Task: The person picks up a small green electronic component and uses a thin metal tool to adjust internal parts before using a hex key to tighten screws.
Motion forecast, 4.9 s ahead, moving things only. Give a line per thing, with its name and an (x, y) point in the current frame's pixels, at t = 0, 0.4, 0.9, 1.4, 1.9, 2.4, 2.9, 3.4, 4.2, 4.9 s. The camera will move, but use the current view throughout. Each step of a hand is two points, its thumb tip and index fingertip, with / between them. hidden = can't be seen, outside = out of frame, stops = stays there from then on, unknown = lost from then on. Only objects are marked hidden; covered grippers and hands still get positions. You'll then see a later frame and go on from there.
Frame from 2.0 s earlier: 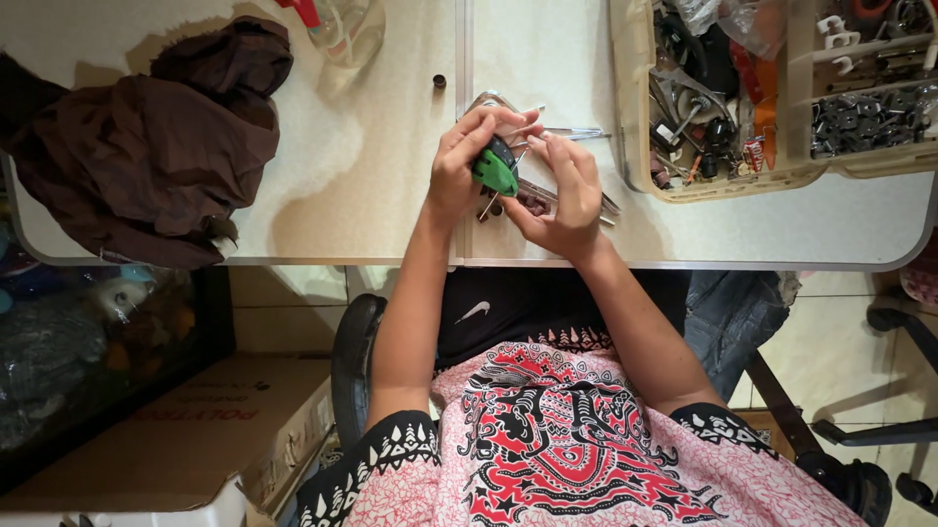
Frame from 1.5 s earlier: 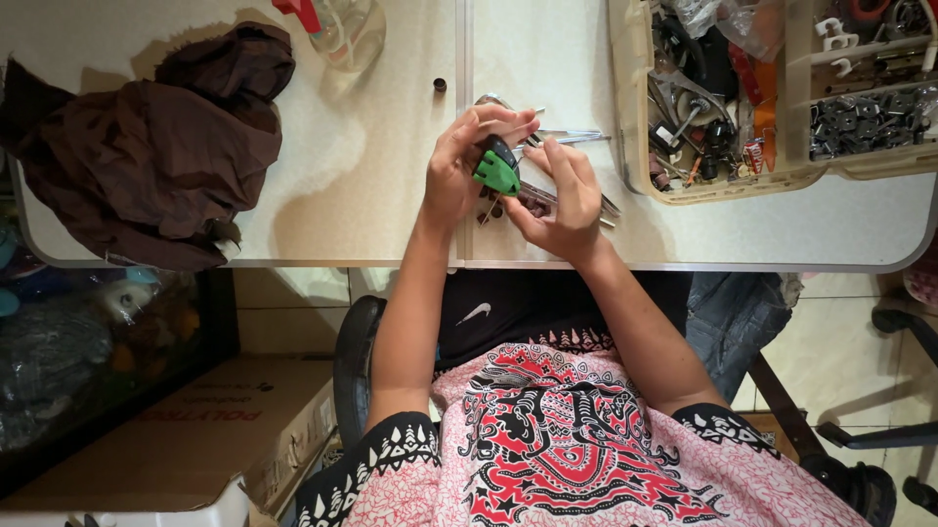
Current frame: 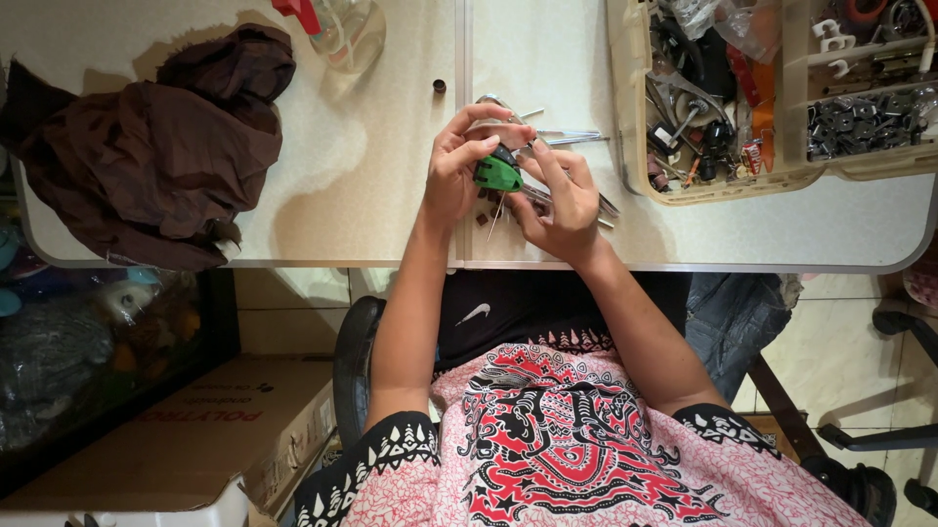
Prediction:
green and black hex key holder: (498, 170) (500, 170) (512, 159) (520, 142) (479, 149) (445, 154) (423, 149) stops
bunch of large hex keys: (548, 157) (548, 157) (548, 157) (548, 157) (548, 157) (541, 134) (525, 130) (524, 133) (506, 37) (527, 39)
tiny thin hex key: (500, 205) (501, 207) (519, 200) (514, 194) (480, 195) (450, 197) (434, 194) stops
left hand: (488, 146)/(505, 115) (490, 155)/(504, 117) (463, 154)/(487, 115) (453, 133)/(465, 129) (481, 136)/(492, 133) (432, 135)/(453, 143) (401, 130)/(429, 136) stops
right hand: (513, 187)/(538, 142) (519, 184)/(528, 155) (535, 175)/(536, 149) (543, 169)/(544, 139) (496, 175)/(494, 144) (576, 172)/(564, 133) (550, 167)/(553, 133) (549, 164)/(549, 139) (526, 70)/(528, 41) (542, 63)/(540, 37)

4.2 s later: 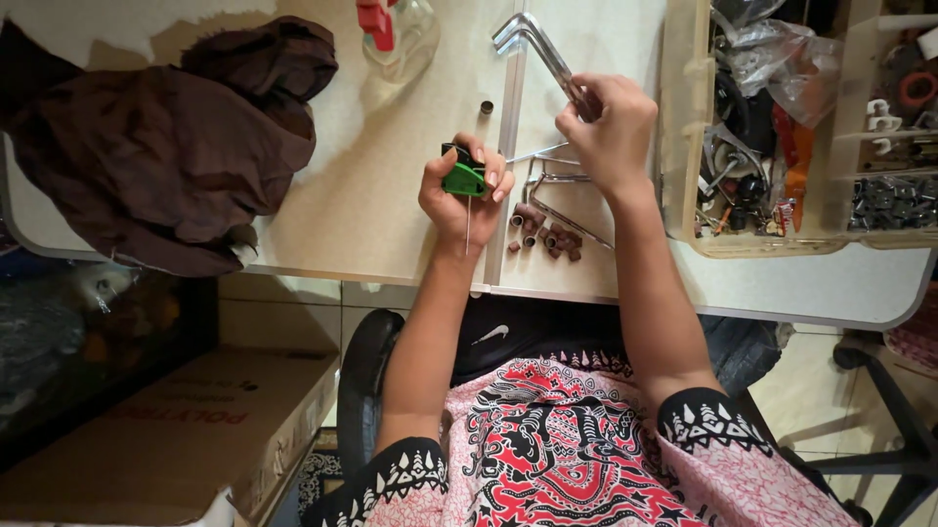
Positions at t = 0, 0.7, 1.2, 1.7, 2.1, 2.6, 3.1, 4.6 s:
green and black hex key holder: (463, 173) (460, 172) (458, 174) (462, 176) (479, 193) (497, 196) (496, 195) (522, 201)
bunch of large hex keys: (564, 76) (578, 75) (582, 85) stops
small thin hex key: (538, 152) (538, 152) (538, 152) (528, 132) (546, 130) (579, 155) (560, 168) (549, 175)
left hand: (445, 151)/(472, 160) (444, 154)/(468, 161) (441, 153)/(466, 160) (441, 153)/(470, 161) (453, 165)/(515, 162) (485, 172)/(535, 166) (483, 171)/(531, 166) (524, 166)/(550, 166)
right hand: (571, 107)/(578, 79) (586, 99)/(588, 75) (568, 144)/(554, 141) (558, 155)/(546, 128) (553, 133)/(548, 121) (549, 177)/(575, 152) (539, 188)/(565, 163) (568, 201)/(592, 143)

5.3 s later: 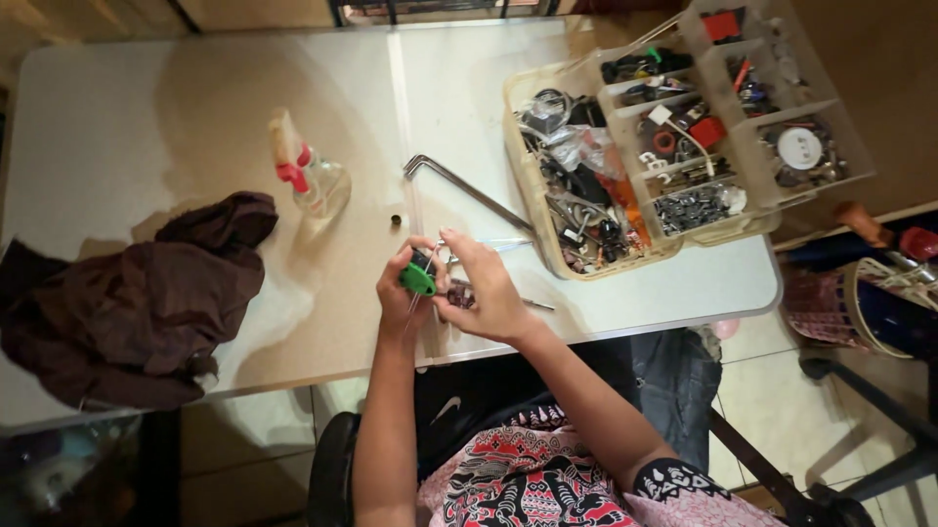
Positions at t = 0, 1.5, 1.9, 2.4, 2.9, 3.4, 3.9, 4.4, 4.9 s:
green and black hex key holder: (419, 274) (429, 269) (428, 264) (431, 263) (437, 266) (433, 267) (433, 270) (425, 280) (366, 268)
small thin hex key: (416, 300) (423, 307) (424, 302) (424, 301) (423, 300) (416, 298) (414, 300) (398, 312) (356, 309)
left hand: (404, 249)/(430, 246) (407, 256)/(436, 228) (405, 254)/(432, 225) (411, 253)/(437, 225) (416, 252)/(446, 233) (415, 253)/(447, 238) (419, 257)/(450, 243) (409, 260)/(451, 253) (340, 253)/(387, 240)
right hand: (441, 300)/(451, 234) (447, 284)/(455, 246) (447, 282)/(451, 251) (450, 282)/(453, 260) (447, 284)/(459, 266) (457, 282)/(460, 269) (457, 283)/(460, 273) (454, 292)/(460, 263) (486, 281)/(474, 269)

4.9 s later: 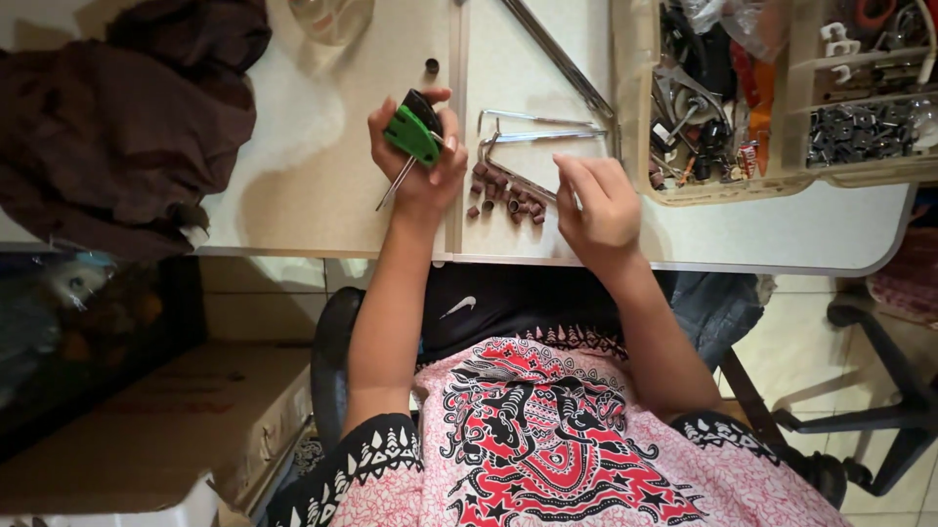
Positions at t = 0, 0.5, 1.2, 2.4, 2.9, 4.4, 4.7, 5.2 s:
green and black hex key holder: (415, 129) (421, 134) (460, 131) (474, 147) (485, 151) (491, 144) (496, 145) (498, 151)
slim silver hex key: (539, 119) (530, 122) (540, 99) (559, 106) (541, 113) (472, 186) stops
left hand: (384, 101)/(447, 93) (393, 104)/(454, 98) (424, 108)/(485, 88) (450, 112)/(516, 112) (459, 111)/(522, 124) (468, 111)/(527, 117) (476, 112)/(531, 116) (480, 120)/(527, 122)
right hand: (567, 176)/(559, 157) (551, 144)/(539, 134) (546, 126)/(536, 102) (543, 116)/(603, 79) (519, 130)/(560, 91) (523, 166)/(525, 152) stops

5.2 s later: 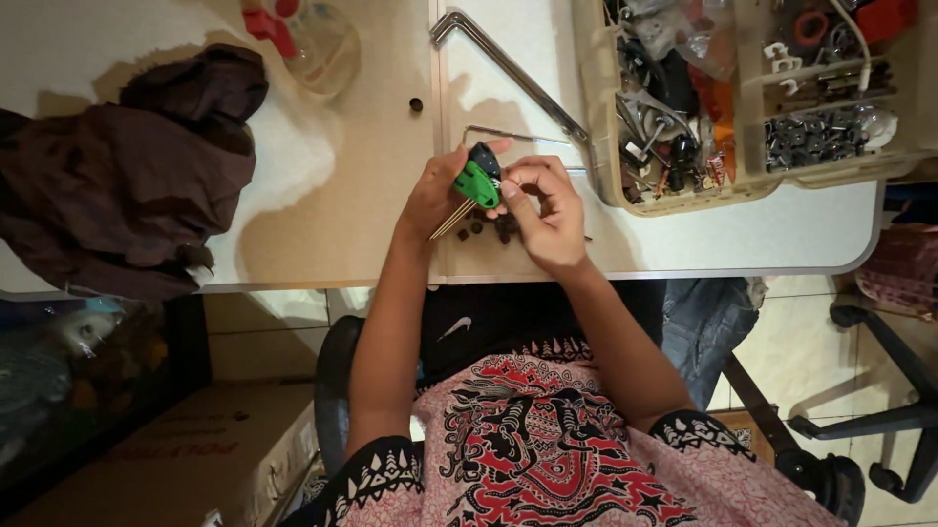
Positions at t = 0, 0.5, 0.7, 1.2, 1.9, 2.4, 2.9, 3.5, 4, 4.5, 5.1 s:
green and black hex key holder: (478, 177) (480, 181) (478, 178) (413, 147) (432, 155) (440, 158) (454, 169) (467, 170) (479, 173) (482, 174) (477, 168)
slim silver hex key: (459, 214) (458, 218) (459, 215) (418, 194) (426, 204) (429, 208) (438, 211) (450, 212) hidden hidden hidden
medium silver hex key: (522, 135) (522, 135) (522, 135) (522, 135) (514, 135) (507, 126) (500, 104) (560, 109) (551, 118) (539, 124) (521, 134)
left hand: (458, 150)/(503, 149) (465, 151)/(507, 151) (458, 148)/(504, 149) (375, 135)/(419, 110) (396, 133)/(448, 116) (404, 135)/(457, 122) (425, 147)/(476, 136) (437, 142)/(492, 137) (456, 139)/(506, 143) (459, 140)/(508, 146) (451, 134)/(494, 147)
right hand: (507, 187)/(502, 183) (508, 193)/(507, 192) (510, 200)/(507, 189) (569, 228)/(557, 213) (520, 152)/(503, 119) (514, 140)/(488, 90) (508, 136)/(492, 84) (524, 126)/(538, 95) (532, 133)/(549, 114) (526, 146)/(535, 124) (511, 153)/(513, 142)

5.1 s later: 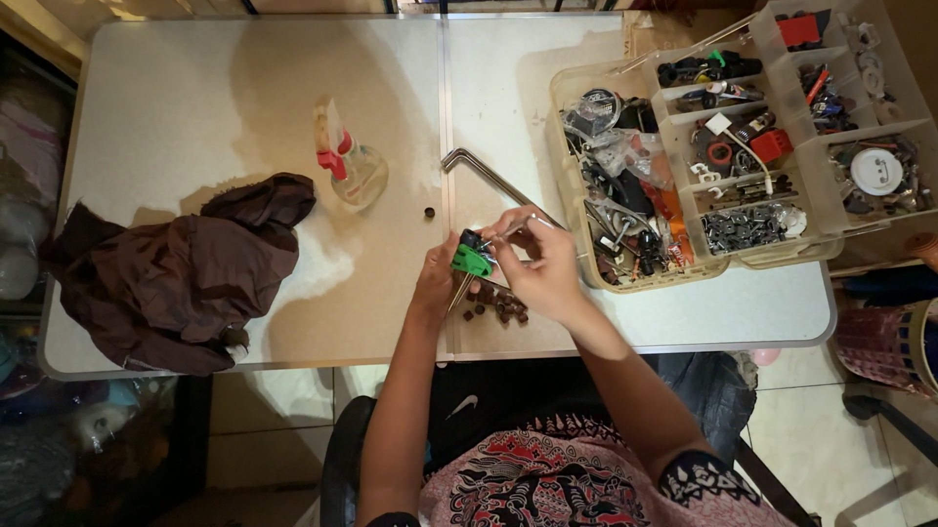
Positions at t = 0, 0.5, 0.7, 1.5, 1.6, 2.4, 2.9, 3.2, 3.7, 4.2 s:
green and black hex key holder: (473, 256) (479, 266) (478, 265) (492, 256) (489, 254) (478, 251) (481, 247) (483, 247) (458, 239) (453, 242)
medium silver hex key: (511, 230) (514, 215) (511, 219) (514, 201) (512, 200) (488, 224) (480, 234) (486, 238) (455, 225) (450, 225)
left hand: (451, 231)/(487, 239) (462, 235)/(497, 250) (461, 236)/(495, 253) (476, 258)/(498, 244) (485, 261)/(498, 237) (474, 246)/(492, 222) (474, 245)/(493, 227) (480, 248)/(495, 226) (466, 254)/(464, 213) (458, 254)/(459, 214)
right hand: (496, 241)/(497, 233) (499, 235)/(504, 219) (498, 237)/(502, 221) (502, 226)/(544, 165) (502, 227)/(540, 171) (489, 252)/(513, 177) (484, 285)/(491, 201) (489, 288)/(499, 212) (566, 308)/(573, 283) (564, 315)/(565, 297)

